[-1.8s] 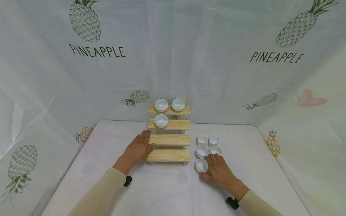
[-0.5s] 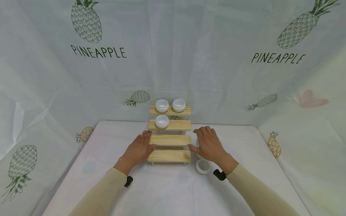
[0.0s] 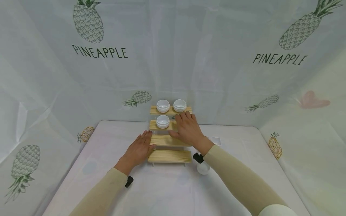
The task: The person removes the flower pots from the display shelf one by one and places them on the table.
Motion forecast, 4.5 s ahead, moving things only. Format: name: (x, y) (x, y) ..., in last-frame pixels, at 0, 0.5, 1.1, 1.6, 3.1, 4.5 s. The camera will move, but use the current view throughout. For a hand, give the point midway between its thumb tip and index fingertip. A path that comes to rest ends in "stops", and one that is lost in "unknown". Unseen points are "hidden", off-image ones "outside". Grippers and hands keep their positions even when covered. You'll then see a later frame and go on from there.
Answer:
round white flower pot: (163, 122) (162, 121) (166, 123) (169, 124) (220, 167) (219, 168)
right hand: (173, 126) (165, 124) (169, 125) (171, 126) (224, 170) (222, 172)

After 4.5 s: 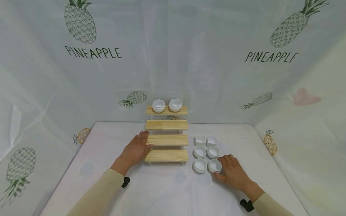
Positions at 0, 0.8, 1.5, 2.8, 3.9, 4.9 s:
right hand: (218, 170) (218, 170) (217, 170) (193, 117) (177, 108) (181, 112)

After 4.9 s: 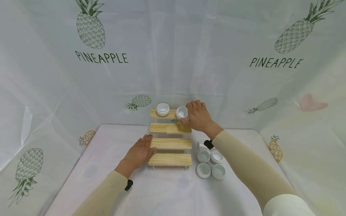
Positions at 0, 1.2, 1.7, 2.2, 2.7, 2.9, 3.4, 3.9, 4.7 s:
round white flower pot: (183, 113) (199, 170) (201, 184) (203, 185) stops
right hand: (185, 115) (201, 173) (203, 189) (206, 190) (207, 189) (207, 189) (207, 190) (206, 190) (201, 153)

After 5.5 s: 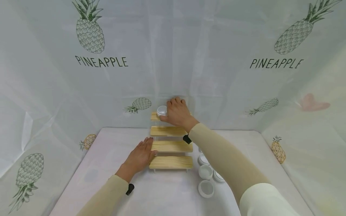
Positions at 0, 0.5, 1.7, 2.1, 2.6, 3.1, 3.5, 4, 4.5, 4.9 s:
round white flower pot: (163, 112) (163, 112) (168, 114) (174, 120) (186, 137) (206, 161) (219, 179) (222, 188) stops
right hand: (165, 112) (165, 114) (171, 116) (176, 121) (188, 138) (208, 164) (223, 183) (225, 193) stops

